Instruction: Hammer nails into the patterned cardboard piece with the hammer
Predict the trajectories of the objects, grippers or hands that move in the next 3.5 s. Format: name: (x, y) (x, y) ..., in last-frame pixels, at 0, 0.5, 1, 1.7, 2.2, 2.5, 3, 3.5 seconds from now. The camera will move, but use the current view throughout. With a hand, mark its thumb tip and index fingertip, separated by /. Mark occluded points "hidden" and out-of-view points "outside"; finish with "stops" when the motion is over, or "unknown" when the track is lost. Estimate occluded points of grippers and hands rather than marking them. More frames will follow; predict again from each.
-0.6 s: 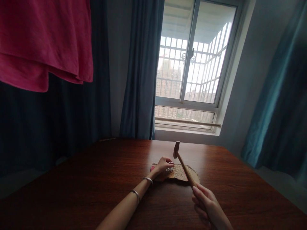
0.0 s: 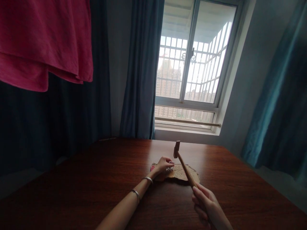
wooden-handled hammer: (186, 171) (186, 175) (185, 175) (186, 173) (185, 175) (185, 173) (189, 174) (166, 179)
left hand: (175, 165)/(174, 165) (174, 165)/(174, 165) (175, 165)/(173, 165) (173, 165)/(173, 164) (174, 165)/(173, 166) (173, 165)/(173, 165) (173, 161)/(173, 161) (137, 126)/(144, 129)
right hand: (193, 187)/(189, 185) (191, 190)/(188, 189) (191, 189)/(186, 187) (191, 187)/(189, 186) (190, 189)/(187, 186) (191, 189)/(187, 185) (194, 191)/(189, 185) (174, 209)/(168, 188)

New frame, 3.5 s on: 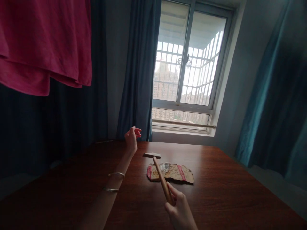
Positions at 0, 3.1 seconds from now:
wooden-handled hammer: (162, 178) (119, 190)
left hand: (134, 128)/(141, 131) (160, 168)/(161, 167)
right hand: (168, 204)/(164, 185) (173, 167)/(171, 165)

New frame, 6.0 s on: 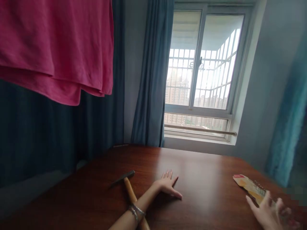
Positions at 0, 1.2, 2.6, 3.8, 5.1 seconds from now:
patterned cardboard piece: (257, 192) (173, 172) (164, 175) stops
right hand: (248, 196)/(256, 188) (174, 177)/(173, 171) (166, 166)/(162, 167) (164, 167)/(164, 170) (165, 163)/(165, 161)

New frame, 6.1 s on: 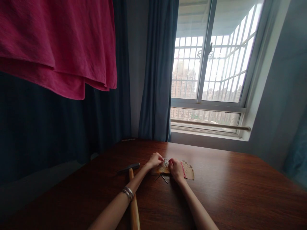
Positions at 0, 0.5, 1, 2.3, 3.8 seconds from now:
left hand: (162, 162)/(164, 161) (161, 162)/(160, 163) (156, 184)/(154, 178) (164, 163)/(165, 162) unknown
right hand: (172, 162)/(169, 162) (168, 160)/(168, 162) (164, 184)/(166, 183) (170, 162)/(168, 164) (162, 183)/(164, 182)

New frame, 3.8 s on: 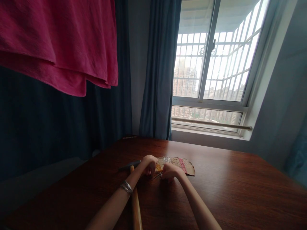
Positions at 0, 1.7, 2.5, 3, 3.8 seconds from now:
right hand: (163, 180)/(165, 179) (170, 157)/(168, 159) (161, 182)/(162, 181) (161, 179)/(159, 179) (175, 166)/(179, 160)

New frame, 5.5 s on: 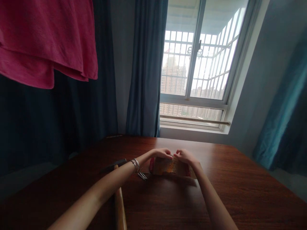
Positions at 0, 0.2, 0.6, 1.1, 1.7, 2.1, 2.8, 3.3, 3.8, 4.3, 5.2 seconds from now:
wooden-handled hammer: (118, 192) (118, 192) (118, 192) (118, 192) (118, 192) (118, 192) (118, 192) (118, 192) (116, 194) (154, 180) (206, 160)
patterned cardboard piece: (172, 168) (179, 170) (184, 174) (185, 173) stops
thin steel nail: hidden hidden hidden hidden hidden hidden hidden (140, 163) (147, 150) (136, 128) (176, 160)
right hand: (174, 155)/(176, 157) (182, 158)/(181, 158) (187, 164)/(185, 164) (187, 163)/(186, 164) (188, 164)/(188, 164) (188, 163)/(190, 163) (195, 161)/(194, 161) (182, 165)/(180, 165) (105, 216)/(117, 190) unknown

